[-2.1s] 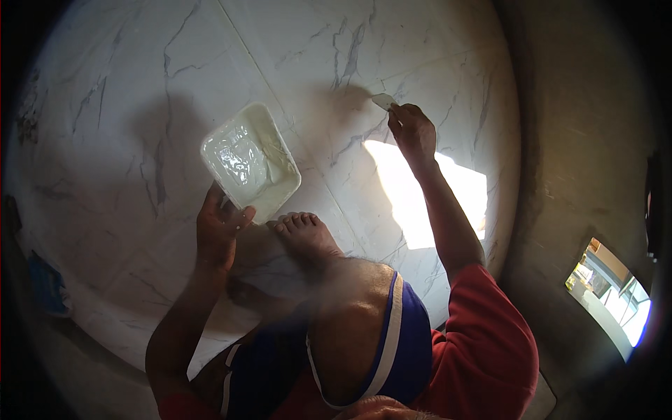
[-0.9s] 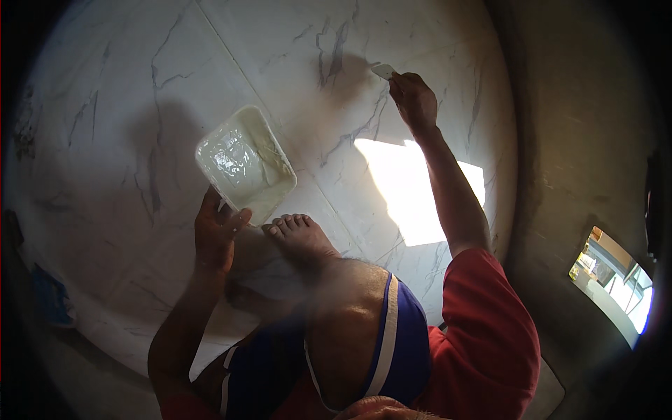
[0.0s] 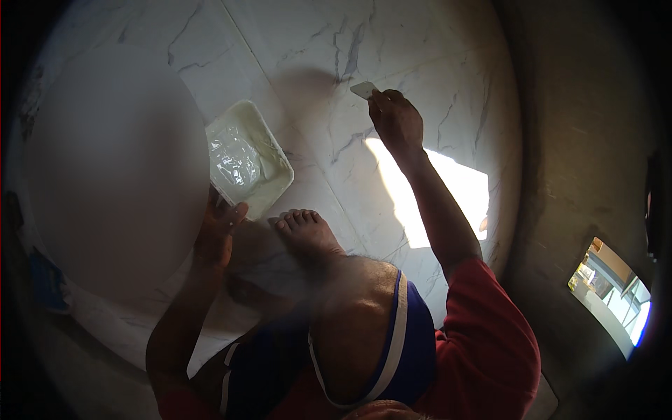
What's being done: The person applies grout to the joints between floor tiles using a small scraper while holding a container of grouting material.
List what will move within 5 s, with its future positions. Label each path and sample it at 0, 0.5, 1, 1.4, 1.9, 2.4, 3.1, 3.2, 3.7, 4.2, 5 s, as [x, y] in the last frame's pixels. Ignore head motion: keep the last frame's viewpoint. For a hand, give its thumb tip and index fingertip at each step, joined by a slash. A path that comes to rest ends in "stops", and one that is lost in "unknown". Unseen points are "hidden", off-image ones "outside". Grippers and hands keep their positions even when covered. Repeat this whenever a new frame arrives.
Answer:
white rectangular plastic grout container: [245, 160] [244, 161] [236, 161] [242, 157] [274, 145] [235, 160] [202, 91] [186, 97] [163, 104] stops
small grout scraper: [365, 91] [354, 125] [309, 117] [422, 78] [299, 158] [264, 161] [271, 48] [266, 45] [254, 45] [268, 50] [250, 45]
left hand: [243, 209]/[226, 174] [244, 211]/[227, 176] [240, 211]/[222, 176] [243, 210]/[226, 172] [274, 190]/[257, 155] [243, 202]/[225, 173] [212, 121]/[199, 108] [192, 127]/[183, 116] [157, 140]/[158, 125] stops
right hand: [374, 103]/[378, 98] [362, 137]/[366, 129] [330, 118]/[323, 116] [433, 86]/[430, 80] [323, 178]/[316, 165] [279, 193]/[282, 190] [289, 49]/[286, 38] [285, 48]/[278, 36] [277, 45]/[265, 35] [288, 53]/[278, 42] [266, 51]/[258, 39]

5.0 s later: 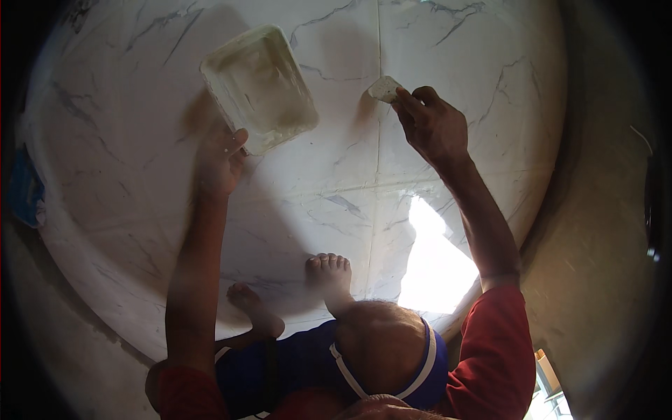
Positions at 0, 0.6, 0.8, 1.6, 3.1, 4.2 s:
small grout scraper: [386, 90] [384, 135] [400, 140] [391, 157] [394, 168] [390, 130]
left hand: [241, 133]/[241, 105] [242, 132]/[242, 104] [243, 131]/[241, 101] [243, 122]/[244, 96] [245, 119]/[251, 89] [244, 125]/[243, 97]
right hand: [398, 109]/[398, 92] [401, 154]/[402, 136] [415, 157]/[415, 140] [404, 174]/[407, 160] [407, 185]/[407, 171] [398, 145]/[404, 144]

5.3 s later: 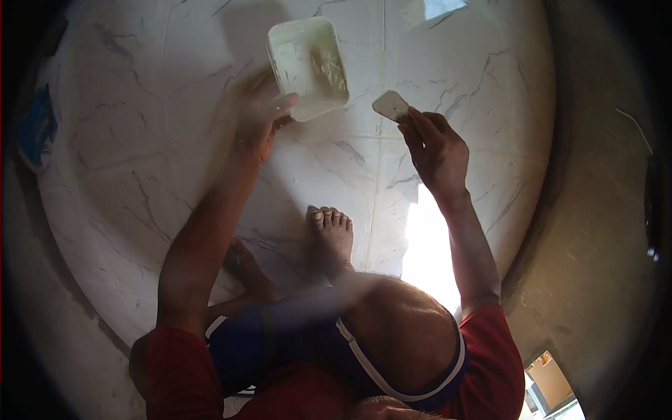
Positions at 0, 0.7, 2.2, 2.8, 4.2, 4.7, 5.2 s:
white rectangular plastic grout container: [309, 68] [324, 75] [298, 57] stops
small grout scraper: [392, 107] [344, 89] [381, 61] [383, 47] [381, 65] [395, 44] [390, 41]
left hand: [297, 95]/[284, 72] [312, 103]/[299, 77] [277, 79]/[278, 69] [277, 73]/[279, 64] stops
right hand: [407, 124]/[413, 117] [366, 99]/[364, 94] [399, 67]/[395, 58] [400, 53]/[393, 42] [397, 75]/[394, 63] [408, 52]/[404, 42] [403, 46]/[400, 40]

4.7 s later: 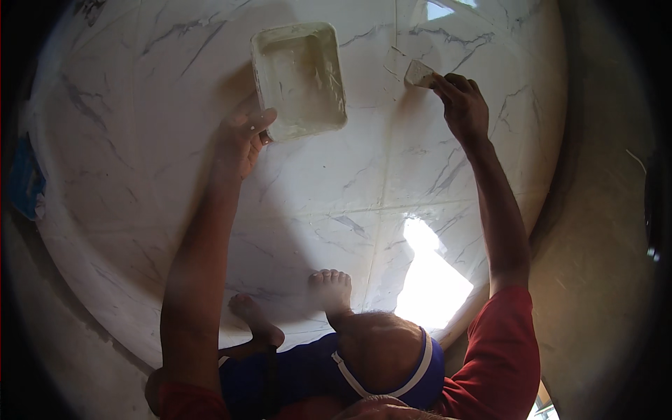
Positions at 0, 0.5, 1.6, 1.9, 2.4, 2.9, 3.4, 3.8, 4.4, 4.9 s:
white rectangular plastic grout container: [299, 81] [297, 80] [295, 78] [300, 71] [301, 145] [252, 250] [146, 194] [145, 67] [177, 30] [136, 132]
small grout scraper: [421, 76] [415, 71] [400, 96] [377, 66] [374, 187] [274, 254] [159, 200] [154, 72] outside outside
left hand: [268, 112]/[271, 94] [268, 110]/[271, 93] [269, 108]/[273, 91] [276, 101]/[280, 80] [281, 182]/[274, 152] [242, 286]/[236, 248] [143, 240]/[157, 198] [129, 116]/[148, 92] [159, 68]/[171, 52] [125, 180]/[136, 151]
right hand: [436, 87]/[433, 74] [431, 81]/[428, 71] [416, 113]/[417, 102] [396, 83]/[397, 77] [397, 204]/[402, 188] [298, 253]/[296, 247] [184, 207]/[187, 197] [178, 72]/[182, 56] outside outside

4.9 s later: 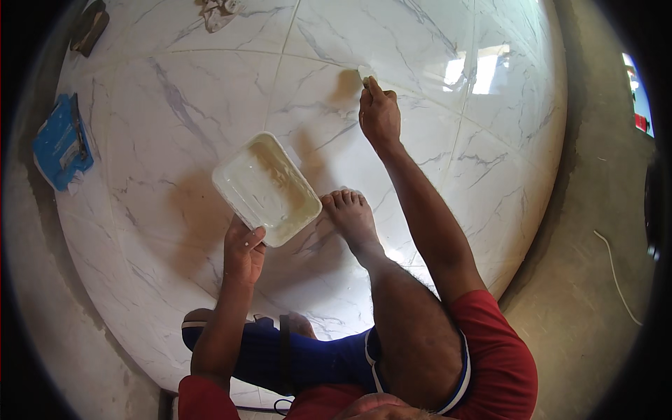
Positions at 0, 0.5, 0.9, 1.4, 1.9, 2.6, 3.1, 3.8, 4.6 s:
white rectangular plastic grout container: [267, 189] [259, 197] [262, 200] [265, 198] [267, 201] [271, 200] hidden hidden [274, 200]
small grout scraper: [366, 76] [363, 79] [363, 77] [378, 81] [378, 87] [399, 82] [407, 86] [400, 107] [406, 87]
left hand: [261, 231]/[255, 201] [252, 246]/[249, 209] [255, 250]/[249, 212] [256, 248]/[253, 210] stops
right hand: [363, 93]/[367, 80] [364, 95]/[367, 88] [370, 87]/[372, 89] [375, 100]/[379, 92] [385, 100]/[386, 98] [399, 95]/[402, 89] [412, 97]/[412, 94] [405, 120]/[407, 115] [414, 97]/[415, 94]

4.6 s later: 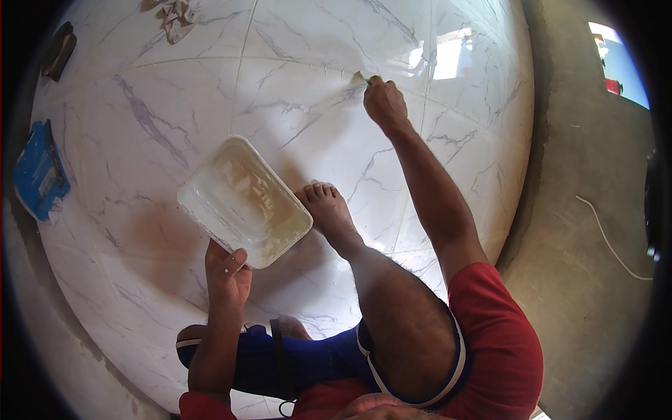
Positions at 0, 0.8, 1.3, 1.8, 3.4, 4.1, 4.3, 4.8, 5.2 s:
white rectangular plastic grout container: [245, 202] [244, 209] [243, 213] [244, 221] [236, 235] [236, 238] [235, 238] [229, 244] [230, 245]
small grout scraper: [364, 77] [347, 67] [325, 70] [297, 91] [308, 70] [308, 83] [285, 63] [259, 88] [272, 83]
left hand: [241, 253]/[231, 217] [241, 261]/[234, 223] [241, 267]/[233, 228] [243, 274]/[233, 235] [238, 288]/[229, 249] [237, 290]/[228, 251] [237, 291]/[228, 251] [234, 296]/[224, 256] [235, 298]/[225, 258]
right hand: [373, 85]/[374, 83] [359, 75]/[358, 76] [336, 77]/[337, 81] [313, 92]/[314, 93] [314, 82]/[316, 78] [325, 83]/[326, 85] [290, 78]/[295, 66] [275, 93]/[279, 87] [287, 86]/[289, 89]

